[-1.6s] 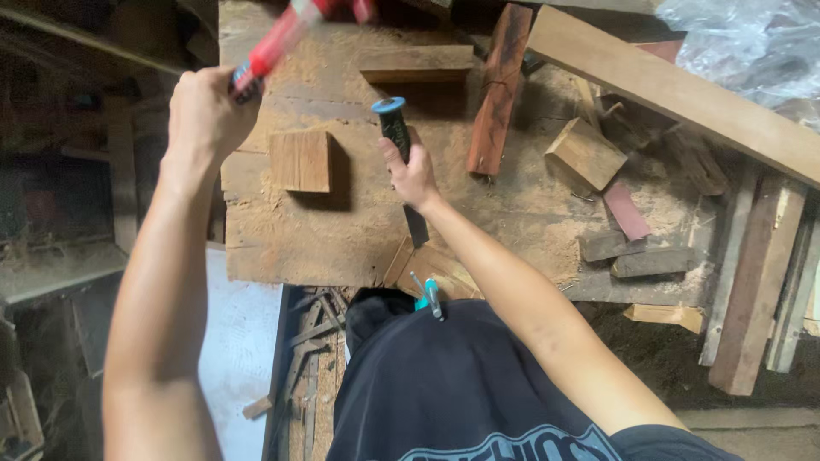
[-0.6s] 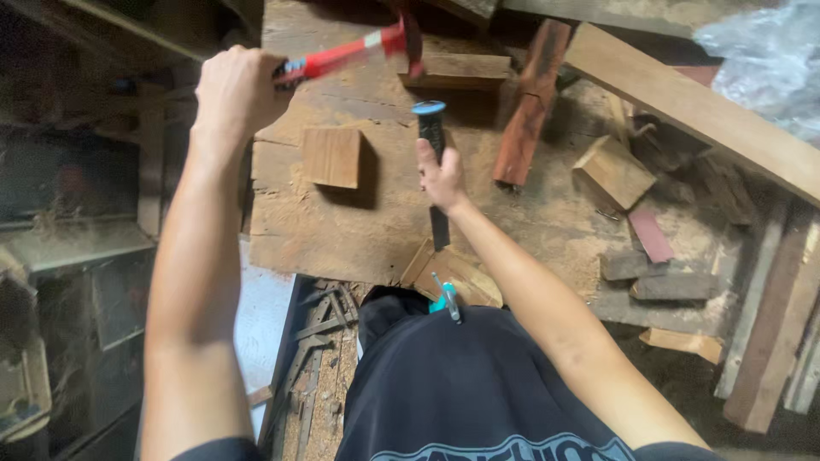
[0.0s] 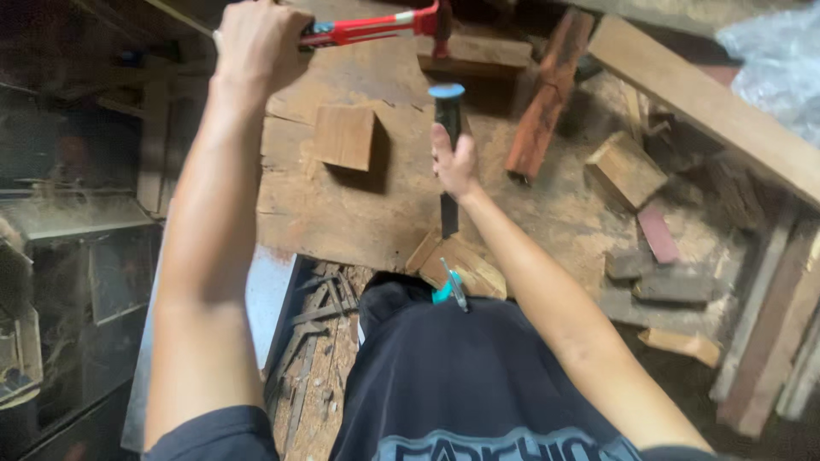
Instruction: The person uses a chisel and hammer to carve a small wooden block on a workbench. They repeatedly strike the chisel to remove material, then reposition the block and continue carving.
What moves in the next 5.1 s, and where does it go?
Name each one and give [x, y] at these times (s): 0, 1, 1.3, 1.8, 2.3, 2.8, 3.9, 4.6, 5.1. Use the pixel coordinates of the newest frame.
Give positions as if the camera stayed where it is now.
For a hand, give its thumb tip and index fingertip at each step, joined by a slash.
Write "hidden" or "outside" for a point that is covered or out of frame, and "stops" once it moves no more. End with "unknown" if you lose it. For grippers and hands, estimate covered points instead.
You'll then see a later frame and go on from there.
red claw hammer: [372, 27] [376, 23] [378, 42] [361, 5] [371, 52] [411, 85] [409, 100] [414, 185] [385, 211]
black chisel with blue cap: [448, 161] [452, 171] [448, 168] [451, 168] [448, 166] [445, 167] [456, 165] [488, 163] [456, 169]
left hand: [307, 44]/[304, 38] [320, 57]/[320, 55] [307, 71]/[315, 63] [305, 37]/[312, 27] [299, 66]/[294, 73] [376, 126]/[366, 124] [415, 161]/[407, 162] [417, 230]/[408, 237] [404, 251]/[400, 269]
right hand: [433, 132]/[435, 142] [439, 132]/[441, 144] [437, 134]/[439, 133] [434, 135]/[438, 144] [429, 135]/[434, 143] [427, 133]/[435, 136] [443, 147]/[450, 147] [481, 127]/[477, 138] [438, 143]/[440, 146]

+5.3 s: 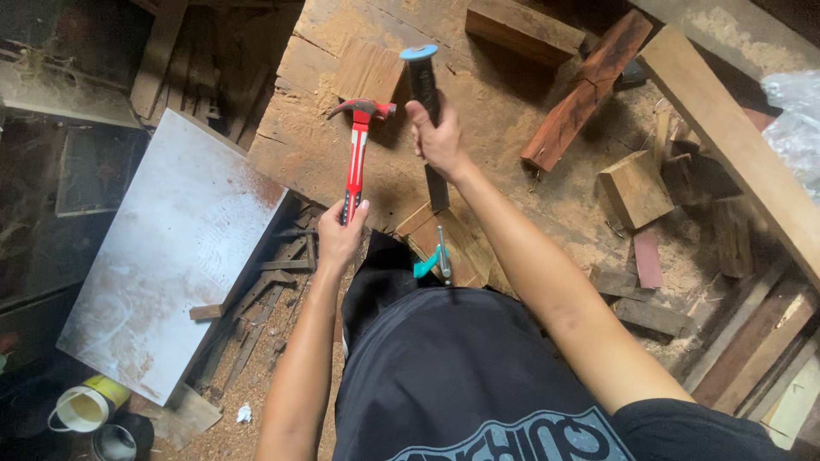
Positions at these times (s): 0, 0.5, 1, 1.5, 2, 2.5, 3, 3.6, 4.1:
red claw hammer: [357, 155] [386, 124] [401, 110] [397, 124] [413, 103] [487, 137] [492, 147] [479, 150] [480, 148]
black chisel with blue cap: [429, 132] [426, 138] [391, 144] [301, 167] [325, 172] [368, 154] [376, 158] [370, 166] [355, 164]
left hand: [367, 205]/[360, 220] [389, 171]/[386, 155] [397, 137]/[379, 111] [259, 141]/[280, 149] [255, 158]/[301, 151] [316, 123]/[357, 133] [325, 112]/[365, 131] [309, 136]/[349, 135] [288, 130]/[335, 134]
right hand: [410, 108]/[414, 103] [409, 111]/[411, 118] [398, 123]/[394, 122] [375, 165]/[403, 165] [403, 132]/[406, 120] [490, 163]/[488, 156] [491, 172]/[493, 161] [435, 208]/[437, 215] [471, 182]/[485, 161]

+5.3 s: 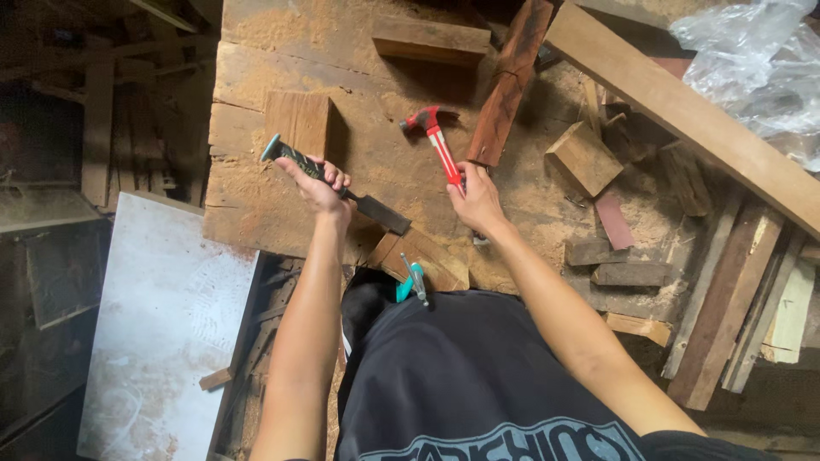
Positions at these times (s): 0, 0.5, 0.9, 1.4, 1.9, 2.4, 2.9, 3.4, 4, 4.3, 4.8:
red claw hammer: [445, 158] [419, 121] [304, 45] [216, 17] [236, 28] [242, 36] [260, 50] [263, 58] [251, 46] [231, 39] [267, 53]
left hand: [276, 160]/[319, 161] [280, 165]/[319, 165] [289, 158]/[327, 160] [292, 151]/[330, 153] stops
right hand: [450, 182]/[459, 160] [426, 148]/[435, 135] [351, 67]/[353, 52] [261, 38]/[257, 14] [282, 39]/[286, 24] [279, 33]/[287, 22] [297, 32]/[304, 29] [299, 41]/[299, 38] [299, 35]/[300, 30] [281, 34]/[280, 22] [311, 30]/[307, 30]

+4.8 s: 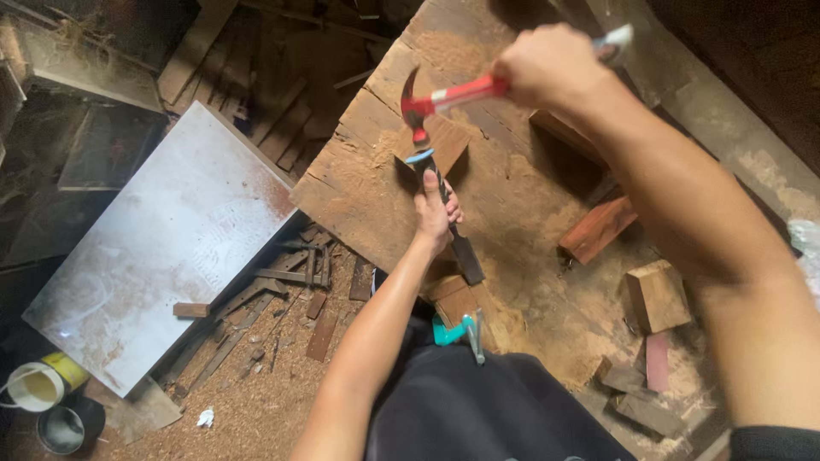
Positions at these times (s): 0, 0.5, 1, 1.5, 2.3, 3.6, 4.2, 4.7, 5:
red claw hammer: [466, 91] [471, 91] [467, 22] [461, 76] [470, 44] [477, 88] [468, 94] [474, 8] [474, 19]
left hand: [424, 172]/[444, 191] [428, 173]/[448, 192] [426, 177]/[444, 198] [426, 175]/[443, 194] [433, 177]/[449, 197] [438, 174]/[448, 193] [459, 179]/[450, 192] stops
right hand: [512, 92]/[507, 89] [508, 85]/[505, 84] [491, 42]/[496, 46] [504, 86]/[505, 74] [497, 54]/[489, 51] [525, 92]/[525, 89] [509, 102]/[513, 94] [516, 38]/[499, 33] [501, 56]/[491, 37]

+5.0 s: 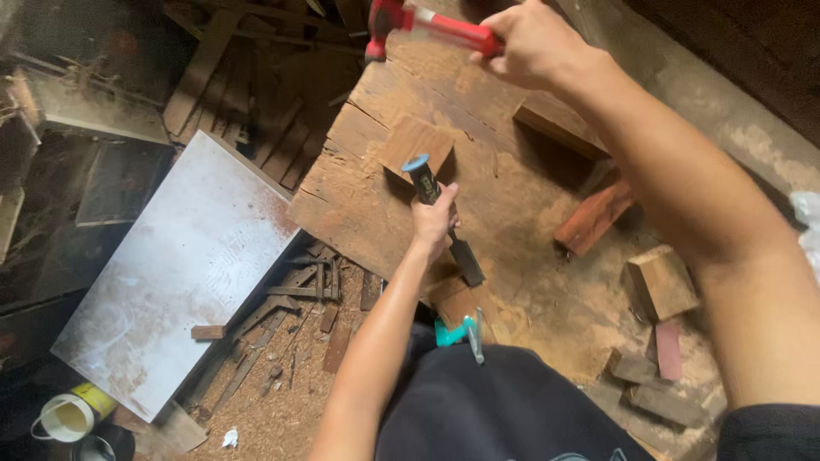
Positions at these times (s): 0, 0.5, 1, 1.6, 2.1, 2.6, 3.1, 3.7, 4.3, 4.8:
red claw hammer: [448, 28] [446, 69] [464, 85] [475, 90] [483, 97] [486, 95] [494, 93] [525, 72] [589, 75] [562, 100]
black chisel with blue cap: [445, 223] [436, 222] [435, 220] [440, 227] [426, 216] [429, 215] [404, 225] [451, 204] [474, 211] [476, 209]
left hand: [454, 186]/[447, 198] [448, 184]/[440, 195] [445, 180]/[439, 192] [453, 195]/[447, 207] [432, 182]/[427, 189] [432, 170]/[426, 171] [378, 169]/[381, 181] [464, 145]/[456, 153] [507, 158]/[495, 167] [506, 157]/[495, 168]
right hand: [478, 62]/[467, 44] [480, 97]/[487, 83] [489, 115]/[496, 95] [497, 122]/[500, 98] [504, 124]/[511, 101] [508, 122]/[512, 101] [511, 123]/[516, 102] [541, 106]/[550, 87] [591, 111]/[608, 91] [597, 126]/[600, 116]

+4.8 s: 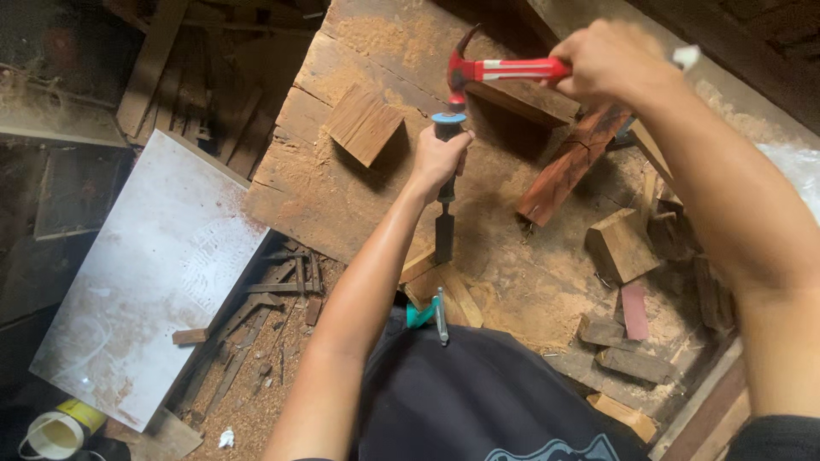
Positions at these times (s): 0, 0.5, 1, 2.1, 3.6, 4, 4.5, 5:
red claw hammer: [518, 69] [510, 73] [508, 75] [514, 43] [526, 94] [530, 102] [526, 97] [514, 79]
black chisel with blue cap: [446, 190] [446, 189] [441, 193] [436, 186] [426, 182] [433, 189] [398, 193] [404, 186]
left hand: [469, 133]/[459, 145] [467, 133]/[460, 144] [460, 134]/[455, 144] [457, 135]/[451, 144] [441, 115]/[433, 127] [450, 130]/[442, 139] [394, 134]/[390, 143] [398, 124]/[397, 140]
right hand: [554, 91]/[557, 81] [547, 97]/[541, 92] [547, 96]/[536, 83] [546, 78]/[541, 64] [533, 131]/[549, 121] [534, 140]/[548, 127] [533, 136]/[547, 130] [524, 120]/[537, 118]

